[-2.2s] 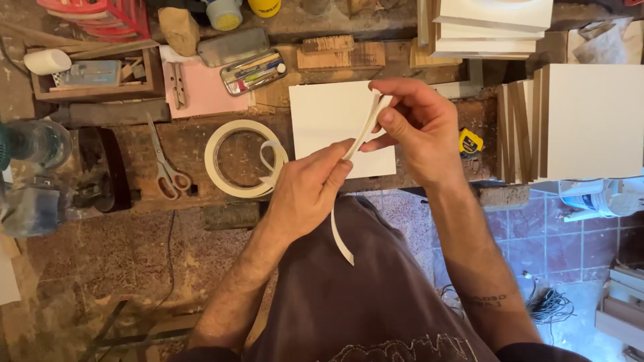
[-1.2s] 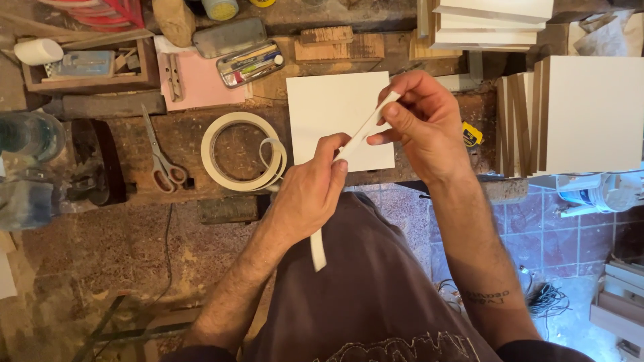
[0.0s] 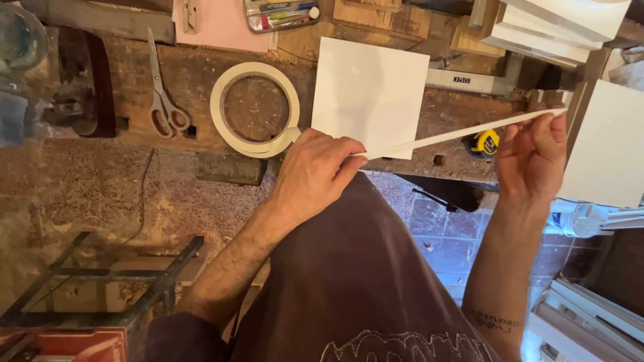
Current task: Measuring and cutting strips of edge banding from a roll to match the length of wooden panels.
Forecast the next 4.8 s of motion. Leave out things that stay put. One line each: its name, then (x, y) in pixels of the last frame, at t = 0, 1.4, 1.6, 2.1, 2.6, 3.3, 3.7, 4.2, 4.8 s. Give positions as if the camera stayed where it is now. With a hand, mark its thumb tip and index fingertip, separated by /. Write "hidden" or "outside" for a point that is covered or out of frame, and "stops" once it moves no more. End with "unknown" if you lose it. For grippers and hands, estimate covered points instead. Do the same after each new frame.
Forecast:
short white edge banding strip: (458, 134) hidden hidden hidden hidden (322, 106) (330, 106) (340, 117) (304, 139)
white edge banding strip: hidden hidden hidden hidden hidden (482, 116) (397, 116) (376, 76) (376, 76)
left hand: (362, 157)/(358, 157) (350, 181)/(343, 177) (351, 180)/(343, 181) (353, 197)/(343, 164) (334, 162)/(326, 152) (294, 134)/(294, 136) (290, 138)/(289, 133) (341, 157)/(342, 153) (365, 172)/(372, 149)
right hand: (544, 115)/(550, 103) (355, 181)/(364, 181) (352, 186)/(358, 185) (340, 195)/(345, 192) (349, 168)/(347, 163) (553, 60)/(534, 57) (471, 107)/(447, 104) (428, 139)/(430, 126) (380, 163)/(376, 153)

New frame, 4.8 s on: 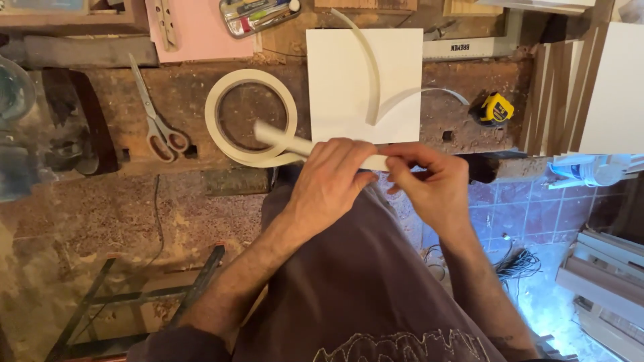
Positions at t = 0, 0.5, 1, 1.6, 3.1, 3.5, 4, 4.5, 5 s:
short white edge banding strip: (307, 149) (347, 179) (392, 175) (403, 152) (401, 140) (400, 144) (364, 160) hidden hidden
left hand: (375, 172)/(379, 148) (385, 179)/(376, 170) (386, 188)/(373, 179) (377, 175)/(367, 154) (328, 158)/(316, 160) (324, 164)/(316, 165) (319, 167)/(313, 180) (317, 183)/(314, 185) (314, 187)/(316, 191)
right hand: (389, 160)/(383, 151) (401, 179)/(399, 165) (403, 149)/(409, 154) (505, 105)/(492, 118) (499, 107)/(486, 117) (491, 111)/(481, 124) (417, 138)/(433, 118) (325, 181)/(332, 185) (320, 190)/(327, 195)

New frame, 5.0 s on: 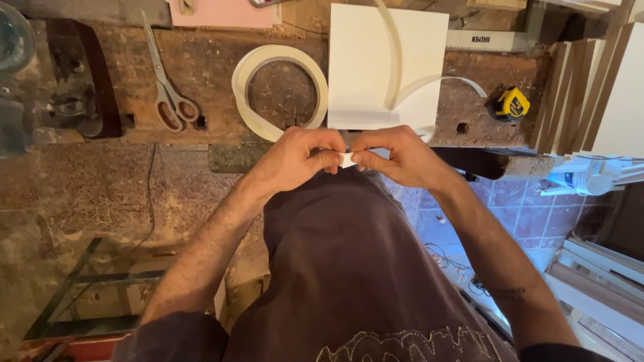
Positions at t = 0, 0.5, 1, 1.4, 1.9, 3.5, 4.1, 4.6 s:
white edge banding strip: hidden hidden hidden hidden hidden (492, 165) (537, 56) (552, 62)
left hand: (344, 156)/(345, 161) (344, 159)/(335, 153) (328, 132)/(325, 136) (344, 151)/(340, 150) (357, 148)/(350, 127) (356, 145)/(359, 146) (353, 107)/(350, 96) (422, 98)/(420, 99)
right hand: (351, 159)/(357, 165) (336, 158)/(342, 162) (343, 136)/(351, 136) (345, 149)/(348, 153) (366, 168)/(355, 130) (377, 150)/(374, 153) outside outside

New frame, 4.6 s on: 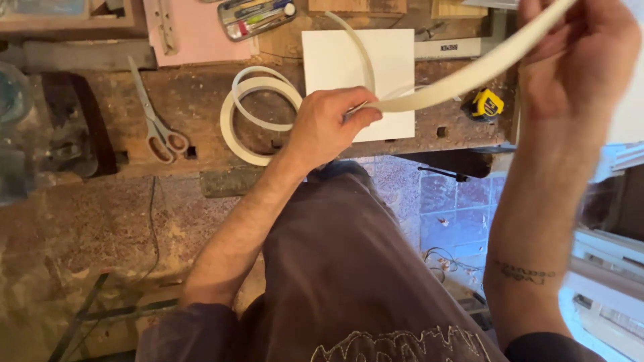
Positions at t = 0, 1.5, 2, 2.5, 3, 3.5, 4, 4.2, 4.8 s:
short white edge banding strip: hidden (220, 158) (300, 68) (317, 36) (337, 52) (337, 52) (337, 52) (337, 52) hidden
white edge banding strip: (362, 52) (362, 52) (362, 52) (356, 62) (348, 73) (340, 85) (300, 98) (350, 63) (331, 79)
white edge banding strip: (413, 88) (413, 88) (413, 88) (413, 88) (443, 95) (516, 134) (468, 96) (455, 120) (348, 80)
white edge banding strip: (483, 68) (460, 159) (386, 95) (357, 95) (351, 69) stops
white edge banding strip: hidden (331, 136) (312, 131) (347, 94) (344, 65) stops
left hand: (377, 111)/(376, 112) (353, 143)/(347, 151) (331, 49)/(332, 54) (344, 17)/(341, 20) (325, 76)/(330, 66) (416, 114)/(423, 110) (385, 66)/(389, 65) (357, 22)/(353, 18) (296, 41)/(299, 41)
right hand: outside/(586, 4) (363, 142)/(361, 147) (422, 19)/(414, 25) (354, 23)/(359, 26) (396, 116)/(398, 111) (433, 123)/(429, 121) (470, 94)/(465, 100) (467, 37)/(456, 44) (362, 44)/(374, 31)

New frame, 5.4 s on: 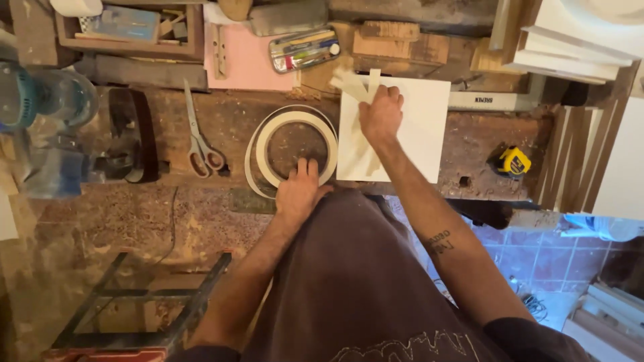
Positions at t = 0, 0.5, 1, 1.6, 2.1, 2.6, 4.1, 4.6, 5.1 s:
roll of white edge banding: (296, 150) (257, 132) (257, 126) (277, 133) (270, 118) (236, 115) (235, 123) stops
grey-handled scissors: (198, 141) (198, 141) (198, 141) (198, 141) (198, 141) (189, 131) (339, 212) (336, 197) (337, 193)
white edge banding strip: (362, 116) (374, 99) (390, 98) (403, 91) stops
left hand: (329, 191)/(311, 162) (290, 172)/(272, 152) (310, 158)/(291, 154) (361, 188)/(350, 151) (269, 157)/(267, 154) (228, 165)/(216, 147) (355, 243)/(337, 227) (348, 227)/(334, 210) (350, 226)/(335, 208)
right hand: (364, 106)/(378, 95) (382, 119)/(395, 80) (403, 110)/(402, 99) (355, 173)/(355, 169) (442, 161)/(439, 165) (448, 162)/(450, 163) stops

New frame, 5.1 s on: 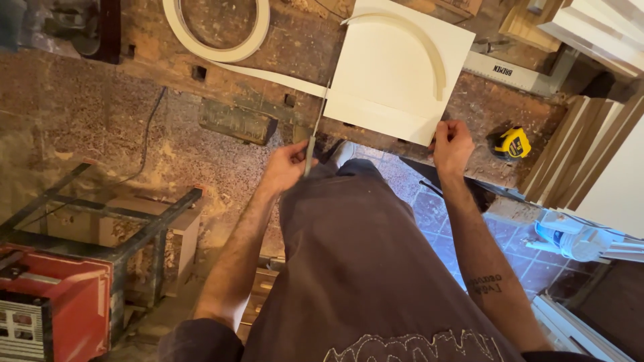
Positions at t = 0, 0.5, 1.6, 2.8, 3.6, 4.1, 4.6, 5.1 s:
roll of white edge banding: (216, 16) (216, 16) (216, 16) (216, 16) (216, 16) (216, 16) (275, 27) (288, 67)
grey-handled scissors: (316, 133) (308, 142) (259, 144) (317, 137) (313, 133) (289, 151) (261, 155) (317, 147)
white edge banding strip: hidden (394, 93) (377, 85) stops
white edge banding strip: hidden hidden hidden hidden (384, 108) (378, 84) stops
left hand: (320, 166)/(310, 146) (317, 174)/(304, 154) (271, 174)/(269, 151) (318, 167)/(307, 147) (316, 165)/(307, 144) (296, 182)/(286, 156) (276, 181)/(270, 157) (308, 176)/(309, 152)
right hand: (443, 124)/(441, 129) (461, 99)/(455, 103) (288, 71)/(279, 46) (430, 122)/(444, 123) (436, 122)/(445, 127) (432, 107)/(455, 105) (287, 101)/(291, 99) (426, 124)/(428, 125)

